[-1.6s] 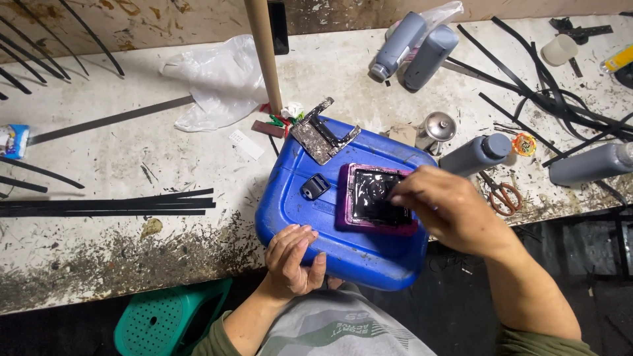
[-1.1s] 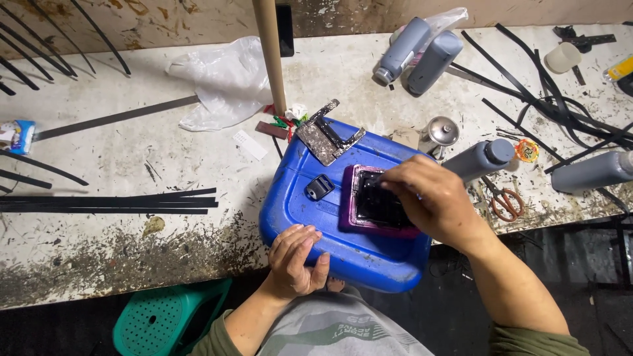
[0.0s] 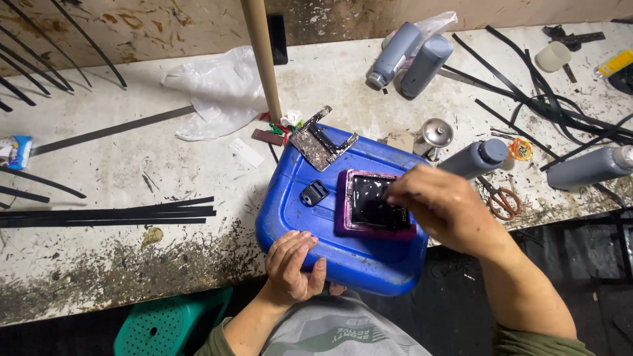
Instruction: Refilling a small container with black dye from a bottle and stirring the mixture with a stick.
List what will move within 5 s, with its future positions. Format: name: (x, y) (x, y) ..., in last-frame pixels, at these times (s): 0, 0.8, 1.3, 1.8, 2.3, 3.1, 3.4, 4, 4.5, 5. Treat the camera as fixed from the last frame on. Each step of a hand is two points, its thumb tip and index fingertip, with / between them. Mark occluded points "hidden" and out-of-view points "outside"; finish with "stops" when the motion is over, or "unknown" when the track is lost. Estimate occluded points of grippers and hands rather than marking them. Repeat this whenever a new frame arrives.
thin black stirring stick: (387, 201) (405, 213) (397, 228) (386, 225) (407, 214) (395, 205) (397, 208) (380, 198) (396, 196) (397, 196)
right hand: (393, 201)/(388, 199) (418, 214)/(410, 213) (413, 233)/(402, 230) (407, 223)/(392, 224) (398, 219)/(396, 215) (387, 210)/(385, 205) (390, 210)/(386, 213) (382, 202)/(375, 202) (393, 206)/(385, 202) (390, 207)/(383, 203)

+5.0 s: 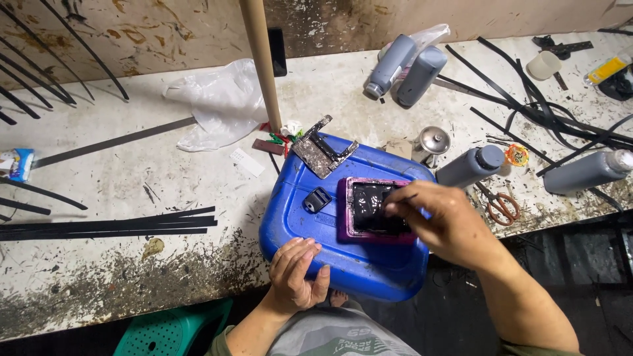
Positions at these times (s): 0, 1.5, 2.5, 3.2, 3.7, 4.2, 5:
thin black stirring stick: (399, 201) (394, 213) (391, 209) (397, 187) (377, 189) (391, 199) (391, 207)
right hand: (391, 211)/(385, 208) (394, 213)/(386, 214) (398, 213)/(393, 210) (395, 192)/(390, 190) (387, 193)/(378, 197) (401, 203)/(392, 209) (391, 207)/(387, 212)

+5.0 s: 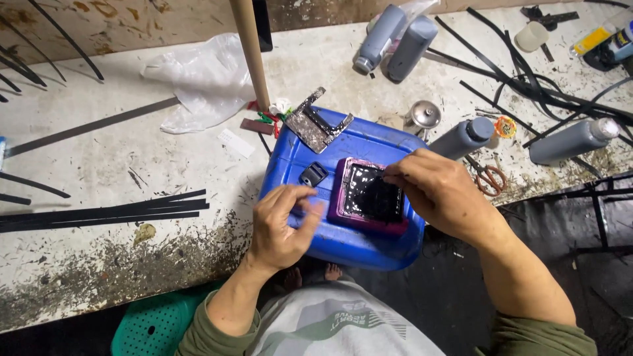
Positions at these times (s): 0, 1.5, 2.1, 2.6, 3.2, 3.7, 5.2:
thin black stirring stick: (393, 176) (387, 201) (371, 197) (396, 172) (393, 178) (371, 193) (388, 170)
left hand: (326, 207)/(319, 195) (353, 235)/(324, 167) (353, 233)/(324, 170) stops
right hand: (393, 176)/(389, 180) (398, 201)/(389, 207) (383, 190)/(375, 190) (388, 180)/(383, 180) (396, 178)/(390, 181) (382, 189)/(374, 195) (389, 170)/(384, 174)

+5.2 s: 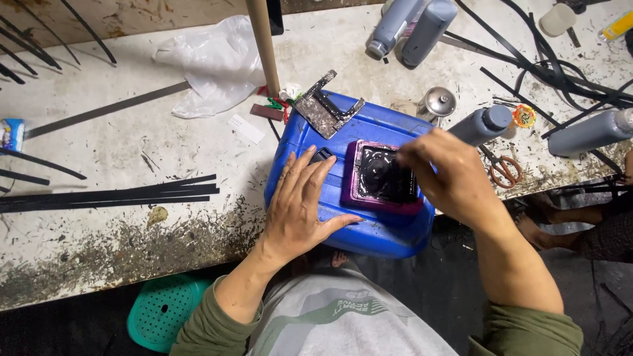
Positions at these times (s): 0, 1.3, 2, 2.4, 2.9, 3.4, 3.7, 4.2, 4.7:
thin black stirring stick: (400, 156) (409, 155) (407, 178) (406, 183) (418, 176) (424, 181) (399, 180) (401, 185) (381, 169)
right hand: (400, 156)/(395, 160) (405, 157)/(399, 160) (420, 175)/(408, 184) (418, 179)/(409, 190) (411, 176)/(403, 182) (417, 178)/(410, 185) (390, 179)/(382, 184) (400, 181)/(391, 186) (386, 169)/(380, 175)

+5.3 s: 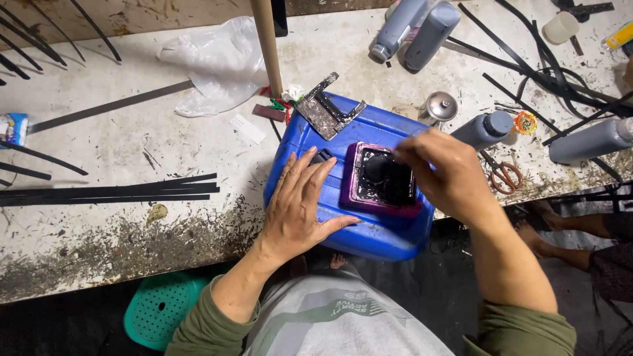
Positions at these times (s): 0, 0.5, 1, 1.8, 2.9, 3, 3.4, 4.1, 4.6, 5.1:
thin black stirring stick: (401, 151) (371, 173) (402, 166) (371, 171) (377, 170) (405, 175) (403, 168) (405, 152) (387, 184) (396, 157)
right hand: (398, 155)/(393, 158) (387, 172)/(379, 177) (406, 164)/(398, 168) (384, 170)/(376, 175) (388, 169)/(378, 174) (402, 173)/(393, 178) (406, 167)/(400, 175) (403, 158)/(397, 164) (393, 177)/(387, 184) (399, 165)/(391, 170)

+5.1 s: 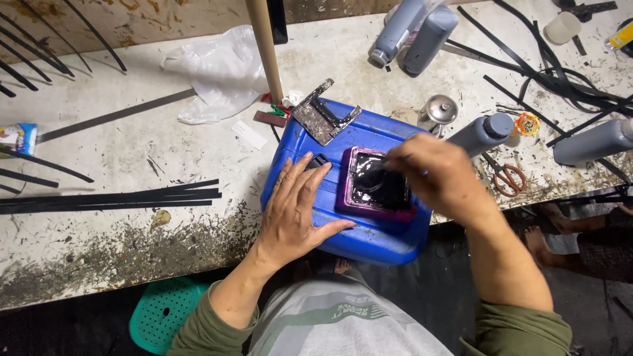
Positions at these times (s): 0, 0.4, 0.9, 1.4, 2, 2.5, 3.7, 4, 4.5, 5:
thin black stirring stick: (389, 160) (392, 174) (395, 158) (421, 165) (411, 164) (393, 159) (380, 211) (367, 214) (355, 226) (352, 218)
right hand: (392, 168)/(384, 173) (391, 172)/(383, 176) (390, 162)/(388, 166) (396, 165)/(392, 170) (394, 163)/(391, 171) (389, 163)/(389, 166) (393, 215)/(382, 212) (369, 235)/(364, 224) (353, 233)/(351, 230) (349, 229)/(347, 224)

